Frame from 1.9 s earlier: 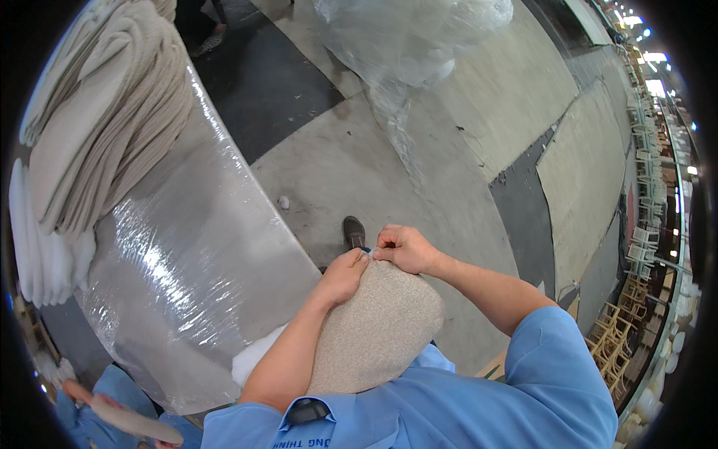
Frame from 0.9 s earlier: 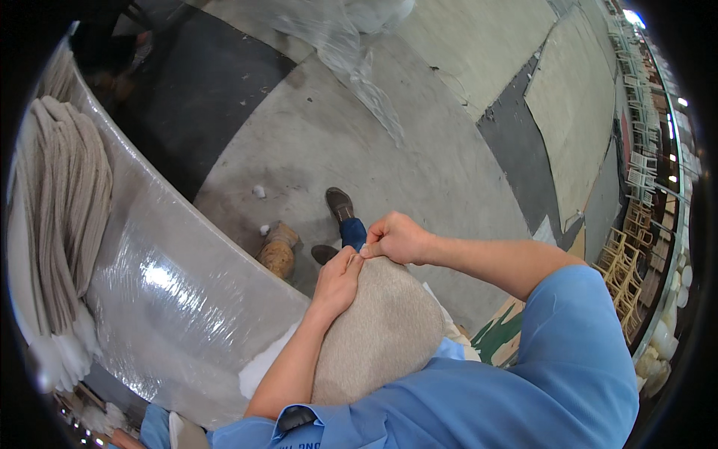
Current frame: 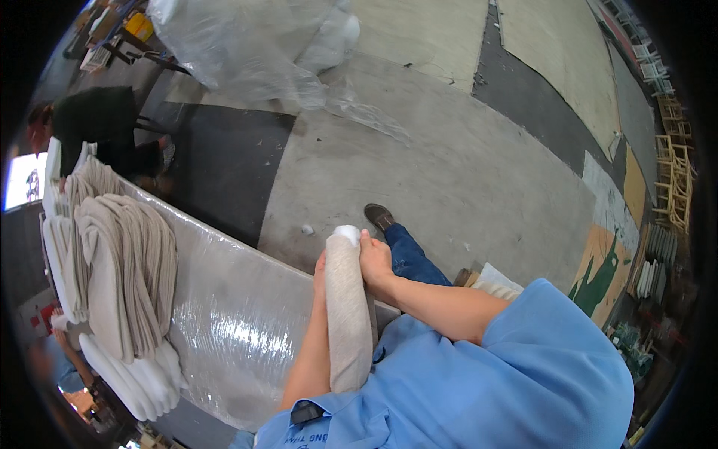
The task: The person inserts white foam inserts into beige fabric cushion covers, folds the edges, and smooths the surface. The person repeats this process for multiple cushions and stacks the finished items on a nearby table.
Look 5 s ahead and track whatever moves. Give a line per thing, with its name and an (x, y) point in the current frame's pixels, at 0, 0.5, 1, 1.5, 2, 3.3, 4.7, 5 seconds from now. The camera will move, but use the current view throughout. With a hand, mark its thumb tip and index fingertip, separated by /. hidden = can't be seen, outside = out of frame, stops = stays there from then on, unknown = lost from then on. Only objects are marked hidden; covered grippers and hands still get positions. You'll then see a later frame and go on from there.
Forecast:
beige fabric cushion with white foam insert: (349, 314) (381, 306) (376, 310) (369, 287) (308, 357) (350, 333) (367, 319) (368, 317)
left hand: (340, 246)/(345, 243) (346, 248)/(351, 252) (332, 327)/(332, 327) (296, 381)/(297, 372) (319, 358)/(299, 347) (319, 319)/(323, 320) (314, 280)/(317, 288) (322, 275)/(321, 285)
right hand: (361, 232)/(355, 247) (366, 248)/(363, 256) (369, 237)/(368, 240) (364, 204)/(359, 198) (355, 359)/(302, 368) (373, 296)/(364, 287) (372, 243)/(359, 261) (368, 241)/(358, 260)

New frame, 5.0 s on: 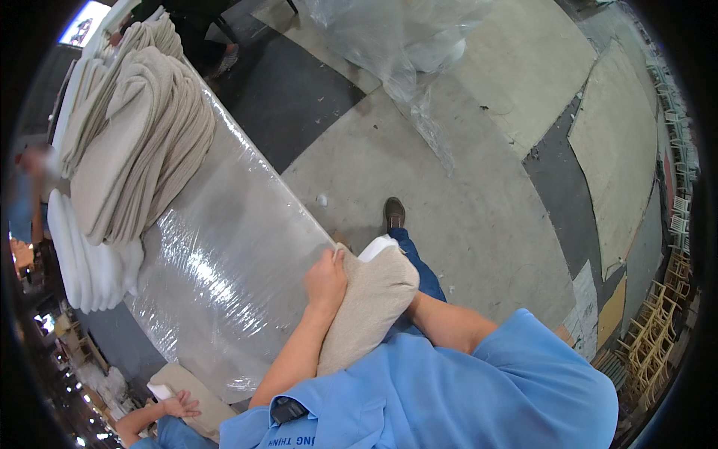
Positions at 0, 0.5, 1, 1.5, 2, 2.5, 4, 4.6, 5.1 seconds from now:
beige fabric cushion with white foam insert: (363, 309) (360, 311) (355, 310) (347, 309) (344, 315) (345, 311) (360, 312) stops
left hand: (342, 251)/(334, 260) (337, 252)/(330, 262) (337, 251)/(330, 261) (332, 243)/(327, 242) (383, 248)/(370, 244) (381, 241)/(374, 242) (393, 246)/(381, 252) (400, 248)/(386, 254) (388, 239)/(379, 243)
right hand: (393, 240)/(375, 252) (384, 236)/(371, 249) (380, 231)/(365, 249) (383, 232)/(368, 246) (385, 256)/(376, 263) (388, 245)/(372, 252) (399, 234)/(375, 245) (405, 243)/(382, 246) (390, 233)/(380, 244)

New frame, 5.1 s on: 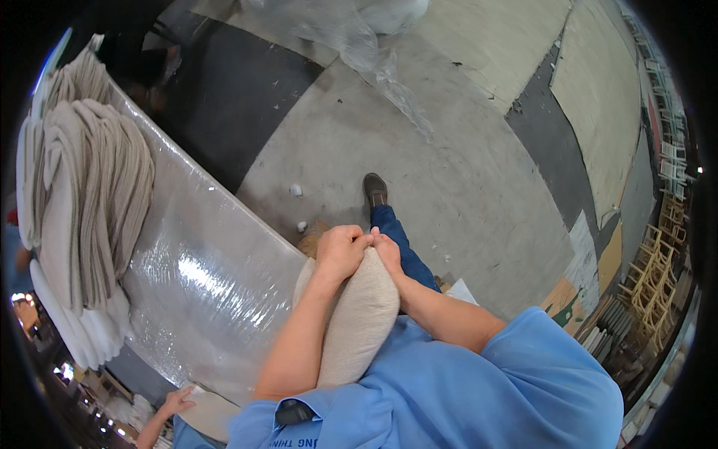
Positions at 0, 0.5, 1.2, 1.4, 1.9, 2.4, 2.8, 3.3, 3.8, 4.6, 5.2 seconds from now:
beige fabric cushion with white foam insert: (356, 321) (381, 323) (342, 324) (351, 326) (316, 318) (302, 327) (290, 306) (290, 288) (290, 292) (278, 317) (290, 334)
left hand: (371, 239)/(361, 243) (367, 239)/(364, 244) (350, 240)/(351, 245) (350, 239)/(345, 234) (353, 363)/(295, 328) (294, 335)/(259, 282) (227, 217)/(257, 172) (205, 205)/(238, 156) (214, 220)/(231, 169) (195, 210)/(216, 155) (225, 314)/(234, 254)
right hand: (373, 226)/(364, 240) (366, 238)/(364, 242) (349, 228)/(345, 243) (342, 233)/(338, 246) (304, 192)/(303, 206) (253, 124)/(230, 144) (274, 169)/(263, 125) (271, 140)/(254, 125) (283, 159)/(260, 148) (227, 206)/(222, 132) (254, 336)/(237, 253)

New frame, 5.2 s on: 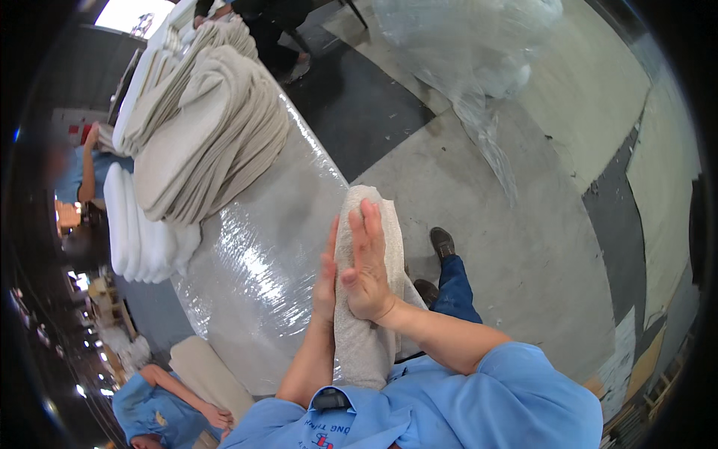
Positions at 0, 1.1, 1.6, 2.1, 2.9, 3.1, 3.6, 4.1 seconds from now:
beige fabric cushion with white foam insert: (368, 290) (375, 281) (388, 308) (405, 300) (400, 322) (401, 326) (419, 334) (431, 332)
left hand: (322, 251)/(341, 218) (346, 264)/(330, 234) (389, 312)/(369, 267) (398, 266)/(404, 245) (399, 292)/(409, 277) (426, 267)/(426, 268) (461, 266)/(454, 279) (454, 250)/(441, 272)
right hand: (344, 272)/(357, 207) (391, 194)/(388, 208) (427, 235)/(420, 239) (434, 224)/(408, 231) (437, 252)/(418, 268) (452, 260)/(434, 272) (450, 262)/(437, 265) (460, 264)/(445, 270)

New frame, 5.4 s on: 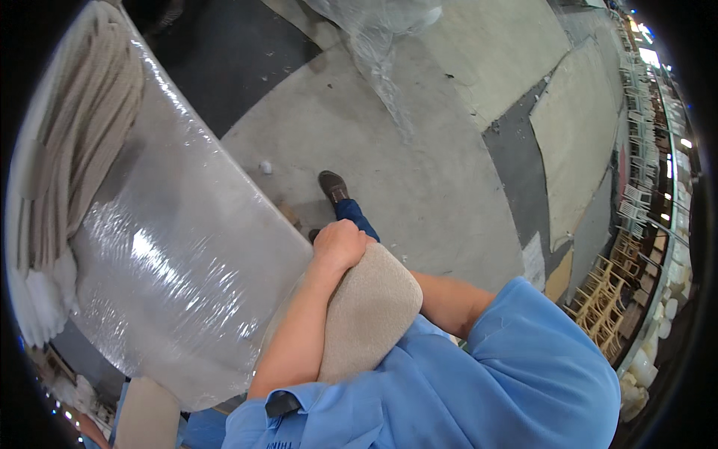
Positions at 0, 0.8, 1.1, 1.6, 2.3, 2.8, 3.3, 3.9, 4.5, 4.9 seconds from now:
beige fabric cushion with white foam insert: (363, 315) (281, 355) (238, 321) (302, 326) (298, 292) (331, 291) (337, 285) (343, 274) (373, 263) (358, 278)
left hand: (364, 234)/(355, 238) (238, 388)/(243, 361) (202, 350)/(195, 318) (277, 286)/(282, 275) (266, 254)/(262, 248) (293, 235)/(283, 237) (307, 229)/(300, 238) (314, 208)/(304, 222) (365, 174)/(354, 186) (356, 198)/(342, 210)
right hand: (354, 231)/(342, 237) (349, 348)/(309, 328) (308, 334)/(286, 290) (336, 389)/(312, 360) (336, 240)/(334, 241) (363, 240)/(345, 231) (334, 222)/(319, 220) (333, 214)/(319, 214) (348, 206)/(334, 207) (374, 238)/(361, 238)

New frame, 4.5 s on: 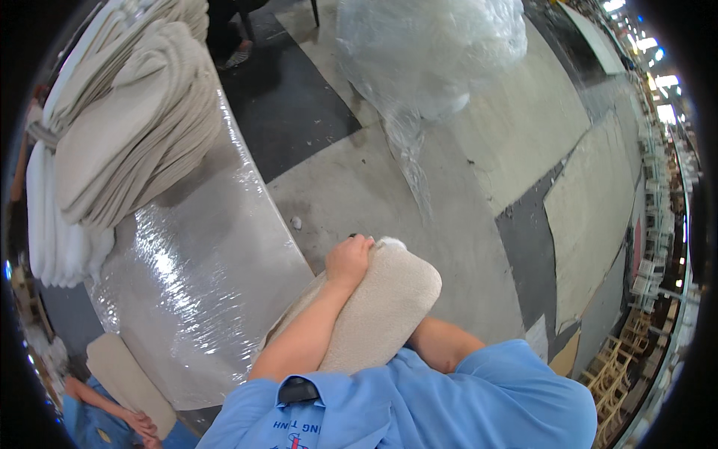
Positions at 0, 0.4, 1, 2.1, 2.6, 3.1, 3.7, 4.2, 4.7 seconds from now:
beige fabric cushion with white foam insert: (370, 312) (357, 323) (353, 322) (356, 331) (362, 329) (366, 331) (345, 328) (326, 318) (322, 314)
left hand: (373, 239)/(364, 248) (363, 257)/(352, 266) (365, 260)/(357, 272) (361, 260)/(355, 260) (374, 263)/(367, 269) (374, 269)/(365, 279) (357, 264)/(360, 278) (341, 253)/(347, 265) (301, 294)/(301, 280)
right hand: (358, 264)/(347, 264) (375, 293)/(364, 291) (362, 275)/(353, 274) (378, 266)/(381, 264) (379, 261)/(386, 262) (376, 272)/(378, 276) (384, 261)/(373, 267) (375, 245)/(353, 250) (370, 235)/(354, 247)

